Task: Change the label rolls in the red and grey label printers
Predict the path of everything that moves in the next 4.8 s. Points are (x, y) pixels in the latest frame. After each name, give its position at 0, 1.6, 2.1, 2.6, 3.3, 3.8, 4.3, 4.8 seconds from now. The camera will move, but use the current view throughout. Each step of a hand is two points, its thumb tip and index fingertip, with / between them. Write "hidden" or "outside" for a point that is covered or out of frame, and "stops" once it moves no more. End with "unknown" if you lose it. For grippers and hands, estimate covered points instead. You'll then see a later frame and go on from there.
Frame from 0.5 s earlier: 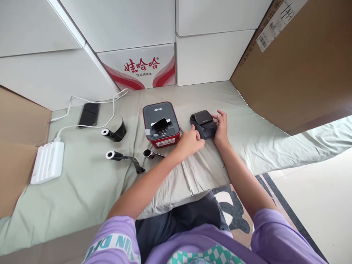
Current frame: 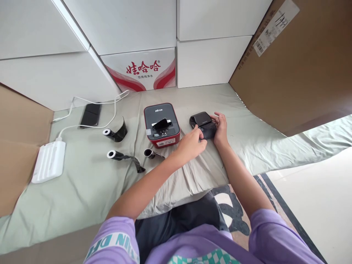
black label roll with wide tail: hidden hidden (189, 103) (176, 106) (110, 95) (130, 133) (142, 143) (142, 143)
thin black label roll with hollow core: (149, 153) (149, 153) (149, 153) (149, 153) (149, 153) (149, 153) (149, 153) (156, 165)
left hand: (203, 141)/(204, 140) (203, 122)/(201, 115) (190, 108)/(189, 99) (173, 105)/(177, 100) (115, 102)/(106, 87) (132, 134)/(133, 127) (143, 146)/(140, 140) (148, 168)/(156, 156)

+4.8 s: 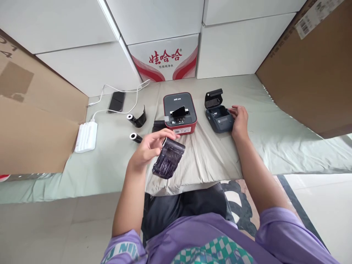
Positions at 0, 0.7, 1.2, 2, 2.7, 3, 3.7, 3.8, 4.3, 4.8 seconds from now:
thin black label roll with hollow core: (173, 148) (223, 111) (222, 113) (225, 112) stops
left hand: (168, 148)/(174, 140) (221, 110)/(222, 104) (217, 110)/(215, 114) (216, 110)/(213, 103) (215, 113)/(212, 104) (216, 116)/(214, 110) (183, 120)/(186, 110) (165, 125)/(168, 117) (160, 125)/(166, 121) (161, 124)/(166, 120)
right hand: (240, 104)/(232, 108) (241, 106)/(235, 107) (240, 107)/(234, 107) (239, 106)/(234, 108) (237, 107)/(233, 109) (238, 106)/(233, 109) (237, 107)/(232, 110) (237, 106)/(232, 110) (237, 108)/(233, 111) (236, 110)/(233, 110)

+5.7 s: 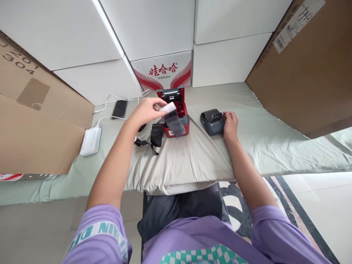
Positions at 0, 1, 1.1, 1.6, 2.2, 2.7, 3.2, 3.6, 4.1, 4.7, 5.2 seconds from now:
white label roll with dark tail: (168, 109) (122, 145) (119, 142) stops
black label roll with white core: (139, 142) (139, 142) (135, 140) (156, 113) (175, 117) (175, 117) (173, 110) stops
left hand: (165, 113)/(166, 108) (132, 143)/(133, 136) (137, 142)/(140, 137) (158, 117)/(158, 103) (177, 112)/(178, 116) (176, 124)/(178, 122) (162, 115)/(164, 112) (165, 117)/(163, 108) (165, 117)/(164, 108) (206, 137)/(209, 133) (208, 140)/(208, 136)
right hand: (226, 112)/(223, 114) (227, 111)/(224, 114) (227, 111)/(224, 114) (226, 112)/(224, 114) (231, 110)/(227, 111) (179, 84)/(181, 89) (184, 111)/(183, 101) (183, 113)/(182, 101) (182, 113)/(182, 100) (221, 118)/(225, 113) (225, 119)/(221, 116)

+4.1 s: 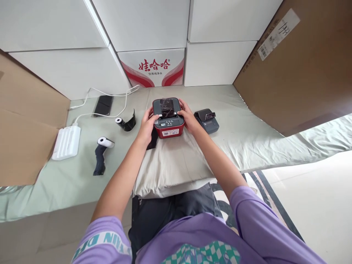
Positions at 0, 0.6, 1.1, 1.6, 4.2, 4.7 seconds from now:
grey label printer: (207, 121) (204, 121) (205, 121) (206, 120) (200, 119) (200, 119)
black label roll with wide tail: (153, 139) (153, 139) (153, 139) (153, 139) (178, 128) (213, 124)
left hand: (158, 114)/(156, 105) (199, 136)/(202, 131) (200, 139)/(200, 134) (200, 139)/(201, 135) unknown
right hand: (176, 111)/(176, 98) (214, 117)/(216, 112) (217, 118)/(213, 115) (219, 106)/(212, 103) (175, 127)/(172, 121) (212, 129)/(214, 127)

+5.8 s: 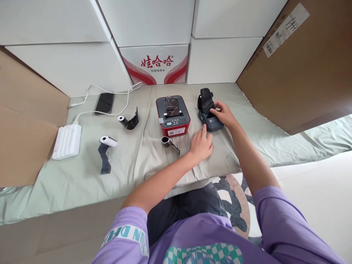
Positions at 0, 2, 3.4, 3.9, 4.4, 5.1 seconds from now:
black label roll with wide tail: (208, 108) (221, 119) stops
left hand: (209, 143)/(209, 138) (203, 96)/(204, 97) (206, 116)/(199, 108) (210, 114)/(206, 105) (169, 109)/(160, 89) (162, 121)/(156, 104)
right hand: (210, 110)/(210, 108) (225, 105)/(221, 102) (217, 114)/(216, 101) (221, 114)/(222, 98) (230, 106)/(231, 96) (223, 106)/(219, 103)

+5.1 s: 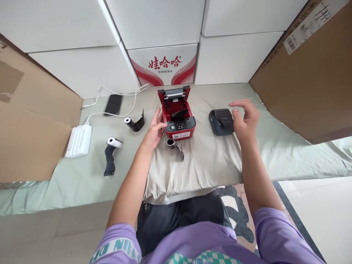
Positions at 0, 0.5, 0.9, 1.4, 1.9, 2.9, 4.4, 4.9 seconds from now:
black label roll with white core: (179, 115) (177, 115) (181, 116) (177, 111) (126, 99) (154, 132) stops
black label roll with curled tail: (131, 123) (131, 123) (131, 123) (131, 123) (131, 123) (131, 123) hidden (176, 111)
left hand: (167, 125)/(161, 107) (161, 120)/(162, 110) stops
right hand: (233, 110)/(228, 108) (180, 115)/(174, 115) (178, 115)/(175, 117) (172, 114)/(168, 108) (126, 103)/(117, 91) (132, 128)/(129, 117) unknown

